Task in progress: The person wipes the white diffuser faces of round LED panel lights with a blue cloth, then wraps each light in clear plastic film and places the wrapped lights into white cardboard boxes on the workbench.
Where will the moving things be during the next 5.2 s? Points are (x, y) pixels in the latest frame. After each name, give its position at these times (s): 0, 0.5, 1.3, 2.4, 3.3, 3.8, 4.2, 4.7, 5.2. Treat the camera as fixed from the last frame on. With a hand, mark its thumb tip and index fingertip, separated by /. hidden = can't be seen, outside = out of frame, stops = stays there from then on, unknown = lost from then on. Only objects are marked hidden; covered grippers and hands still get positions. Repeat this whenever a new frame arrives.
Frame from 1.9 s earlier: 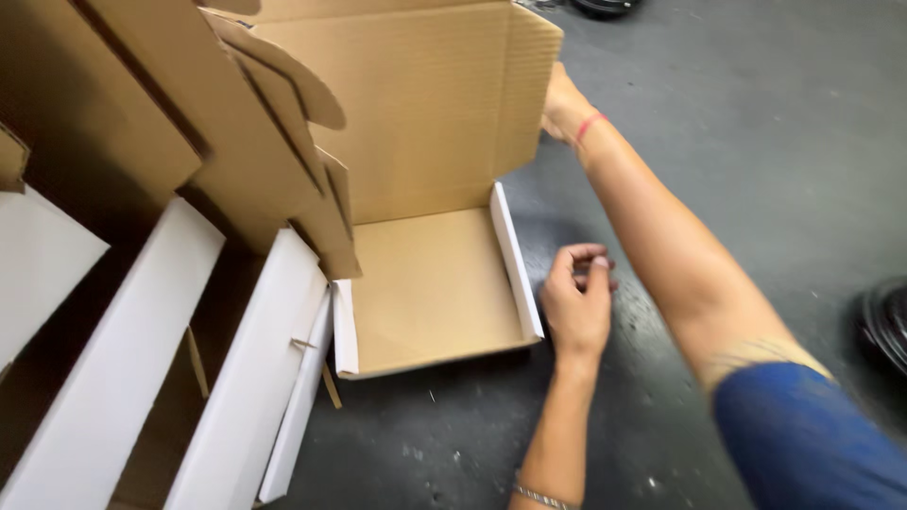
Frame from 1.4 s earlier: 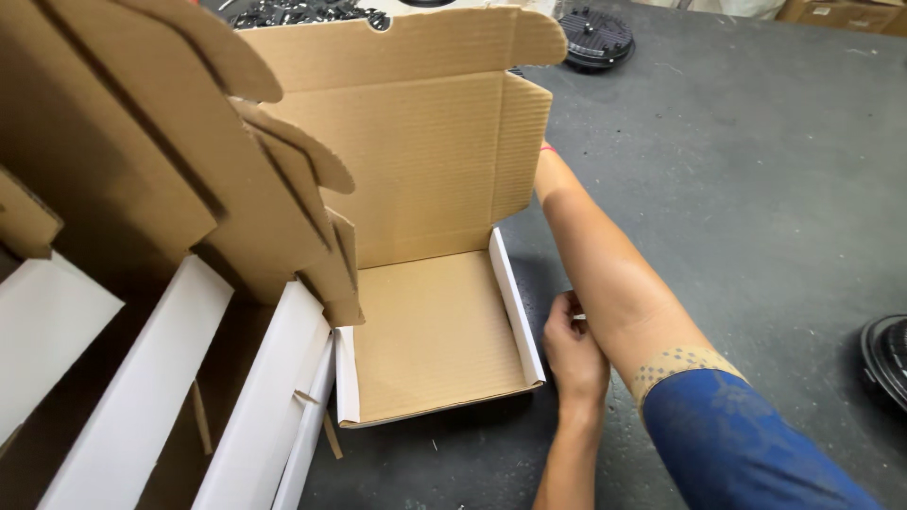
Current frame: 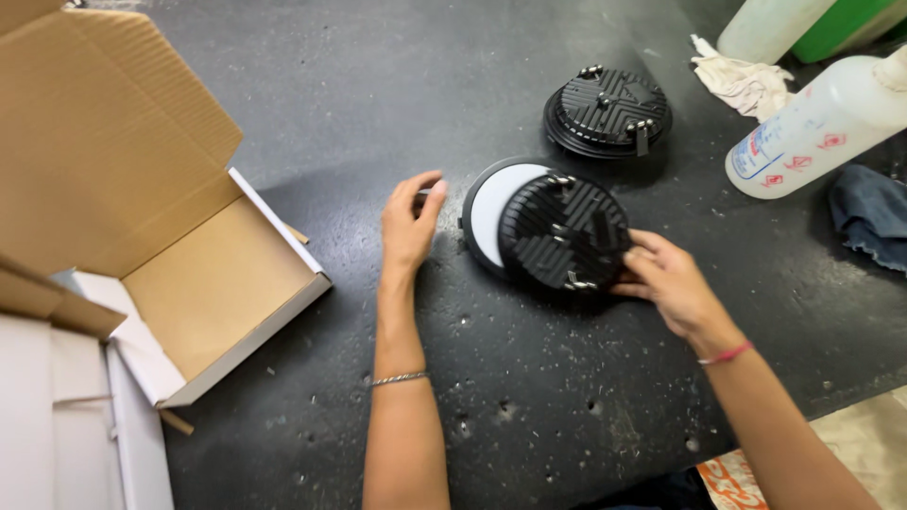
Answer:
round black LED panel light with white face: (564, 235) (685, 236) (586, 352) (593, 356) stops
round black LED panel light with white face: (510, 217) (510, 217) (424, 208) (478, 205) (505, 216) stops
round black LED panel light with white face: (612, 105) (612, 105) (612, 105) (688, 243) (695, 261) stops
blue cloth: (870, 215) (870, 215) (870, 215) (870, 215) (898, 223) (755, 298) (670, 203) (842, 56) hidden
left hand: (444, 187)/(438, 175) (412, 203)/(412, 183) (366, 202)/(365, 196) (419, 200)/(414, 187) (413, 187)/(396, 160) (759, 270)/(772, 259) (617, 204)/(632, 168) (358, 223)/(367, 212) (361, 231)/(377, 225)
right hand: (630, 255)/(622, 233) (763, 254)/(763, 233) (629, 363)/(617, 347) (767, 280)/(743, 272) outside (773, 351)/(806, 331) (743, 253)/(746, 185) (864, 52)/(850, 32) unknown

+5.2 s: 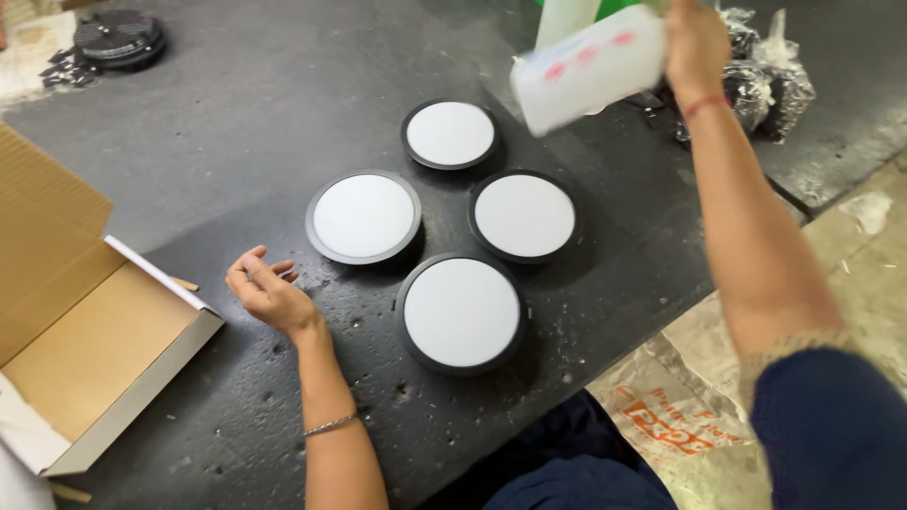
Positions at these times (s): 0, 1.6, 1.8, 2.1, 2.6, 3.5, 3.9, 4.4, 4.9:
blue cloth: hidden hidden hidden (469, 264) (388, 312) (426, 365) (474, 284) (433, 260) (482, 306)
white plastic bottle with red hazard symbols: hidden hidden (622, 133) (606, 146) stops
left hand: (245, 259)/(264, 253) (253, 244)/(276, 239) (298, 243)/(305, 238) (434, 351)/(405, 332) (455, 368)/(412, 328) (416, 363)/(397, 339) (432, 359)/(405, 328) (428, 354)/(408, 335) (429, 357)/(400, 329)

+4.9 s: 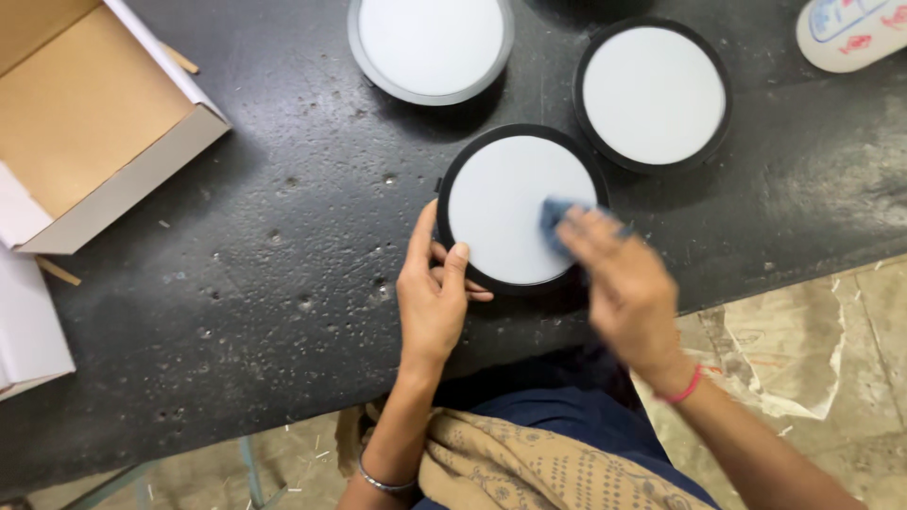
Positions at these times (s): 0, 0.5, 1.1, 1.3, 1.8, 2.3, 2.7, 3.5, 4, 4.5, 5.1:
round black LED panel light with white face: (522, 208) (528, 198) (537, 221) (540, 219) (526, 221) stops
round black LED panel light with white face: (431, 31) (431, 31) (431, 31) (431, 31) (431, 31) (424, 18) (418, 22) (423, 18) (427, 21) (386, 18) (365, 8)
round black LED panel light with white face: (653, 95) (653, 95) (653, 95) (653, 95) (653, 95) (653, 95) (653, 95) (653, 95) (653, 95) (653, 95) (635, 88)
blue cloth: (564, 224) (438, 218) (596, 205) (537, 302) (524, 34) outside (497, 5) outside (480, 45) (513, 98) (594, 116)
left hand: (464, 247)/(438, 202) (433, 236)/(419, 203) (467, 239)/(454, 198) (469, 235)/(458, 196) (374, 76)/(362, 52) (398, 76)/(377, 26) (401, 74)/(366, 17) (390, 60)/(362, 14) (389, 61)/(364, 23) (341, 54)/(315, 22) (560, 112)/(551, 90)
right hand: (595, 264)/(558, 228) (509, 245)/(454, 228) (637, 244)/(594, 220) (587, 312)/(537, 296) (568, 69)/(526, 38) (431, 23)/outside (515, 53)/outside (511, 7)/outside (497, 59)/(467, 34) (531, 110)/(498, 62) (622, 154)/(591, 110)

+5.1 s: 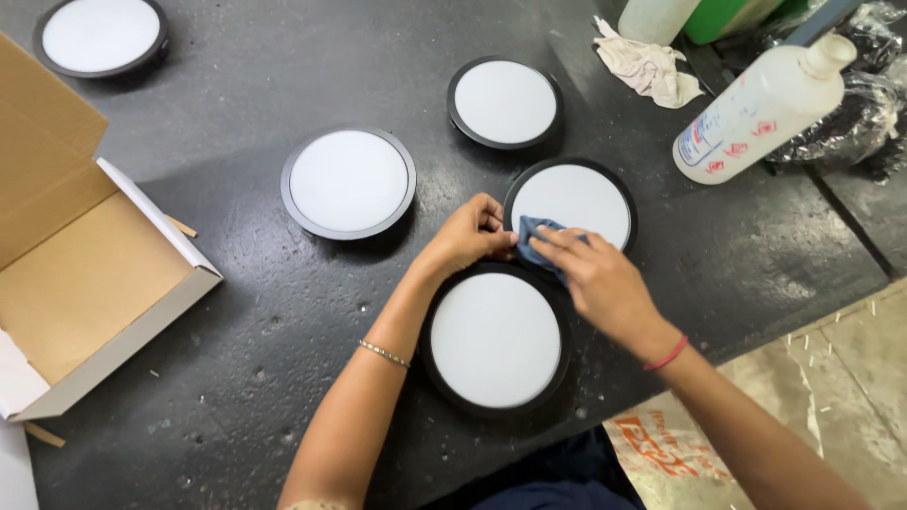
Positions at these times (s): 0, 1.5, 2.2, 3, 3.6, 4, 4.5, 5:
blue cloth: (541, 241) (578, 267) (579, 273) (617, 220) (720, 208) (799, 25) (820, 107) (838, 174)
white plastic bottle with red hazard symbols: (758, 113) (758, 113) (758, 113) (758, 113) (758, 113) (750, 108) (843, 98) outside
left hand: (515, 234)/(505, 217) (517, 226)/(512, 187) (512, 227)/(509, 184) (511, 227)/(508, 183) (504, 216)/(492, 189) (497, 208)/(487, 190) stops
right hand: (571, 268)/(538, 237) (631, 289)/(581, 271) (624, 296)/(579, 266) (655, 247)/(612, 229) (751, 225)/(721, 185) (801, 48)/(804, 35) unknown

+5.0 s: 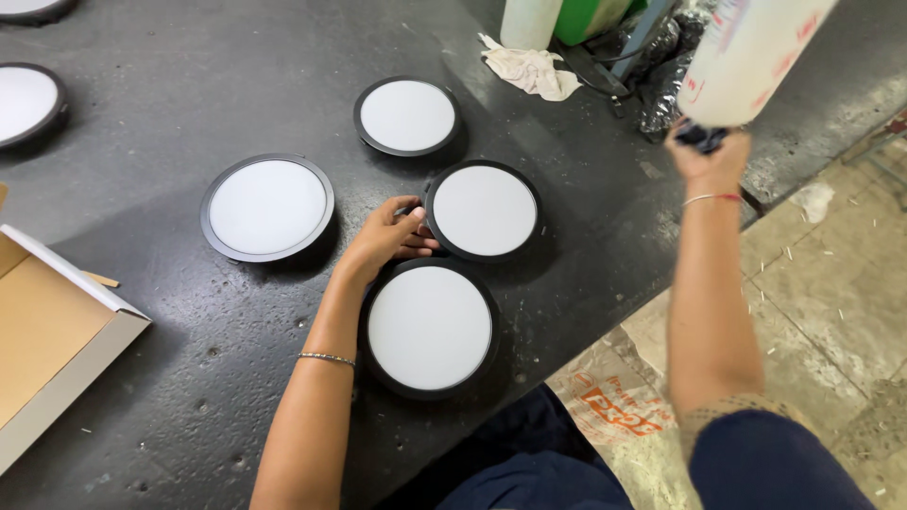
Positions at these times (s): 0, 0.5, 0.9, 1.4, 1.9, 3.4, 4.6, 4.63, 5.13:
round black LED panel light with white face: (407, 116) (407, 116) (407, 124) (404, 127) (409, 127) (408, 126) (419, 116) (425, 113) (447, 84)
blue cloth: (700, 136) (563, 108) (445, 84) (417, 87) (423, 134) (439, 172) (631, 211) (631, 220) (581, 262)
white plastic bottle with red hazard symbols: (751, 54) (636, 97) (628, 96) stops
left hand: (419, 210)/(417, 201) (396, 146)/(390, 150) (396, 157)/(385, 161) (409, 169)/(367, 140) (413, 171)/(372, 140) (395, 165)/(363, 135) (401, 150)/(370, 129) (408, 145)/(376, 126) (371, 248)/(347, 229)
right hand: (737, 90)/(723, 72) (664, 16)/(665, 17) (456, 78)/(449, 77) (410, 104)/(406, 64) (452, 135)/(414, 132) (470, 160)/(442, 164) (635, 217)/(636, 193) (635, 224)/(637, 200) (592, 271)/(587, 247)

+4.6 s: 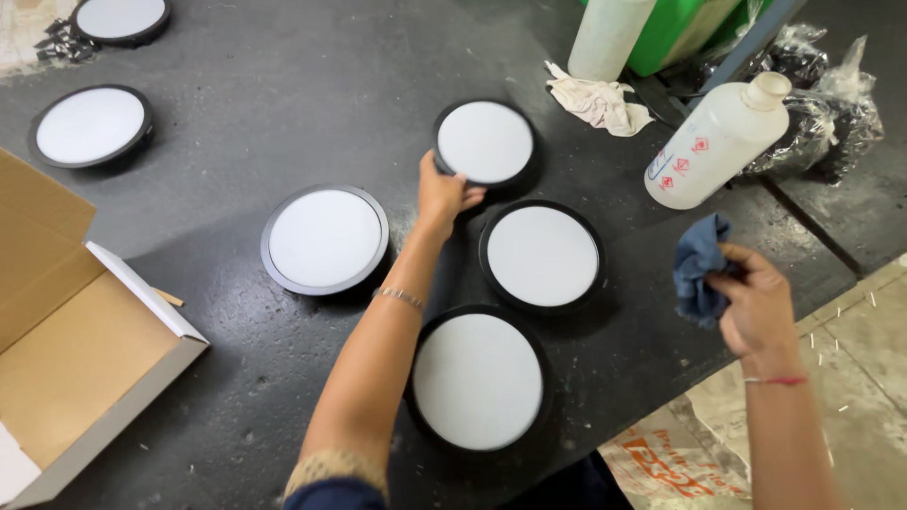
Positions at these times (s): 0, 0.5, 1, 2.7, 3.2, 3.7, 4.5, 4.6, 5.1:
round black LED panel light with white face: (478, 380) (478, 380) (485, 355) (534, 288) stops
round black LED panel light with white face: (485, 142) (513, 117) stops
round black LED panel light with white face: (91, 126) (91, 126) (91, 126) (91, 126) (94, 128) (279, 232) (319, 294) stops
blue cloth: (701, 269) (641, 310) (586, 329) hidden hidden (743, 72) (833, 48) (847, 44) (545, 90)
white plastic bottle with red hazard symbols: (714, 143) (714, 143) (714, 143) hidden hidden (699, 149) (765, 81) (733, 106) (694, 138)
left hand: (465, 173)/(434, 150) (424, 283)/(401, 262) (410, 355)/(408, 344) (129, 140)/(133, 155) (103, 134)/(106, 155) (278, 269)/(280, 281) (198, 303)/(187, 306) (193, 294)/(185, 293) (235, 292)/(230, 278)
right hand: (706, 274)/(711, 249) (652, 320)/(650, 295) (594, 327)/(578, 304) unknown

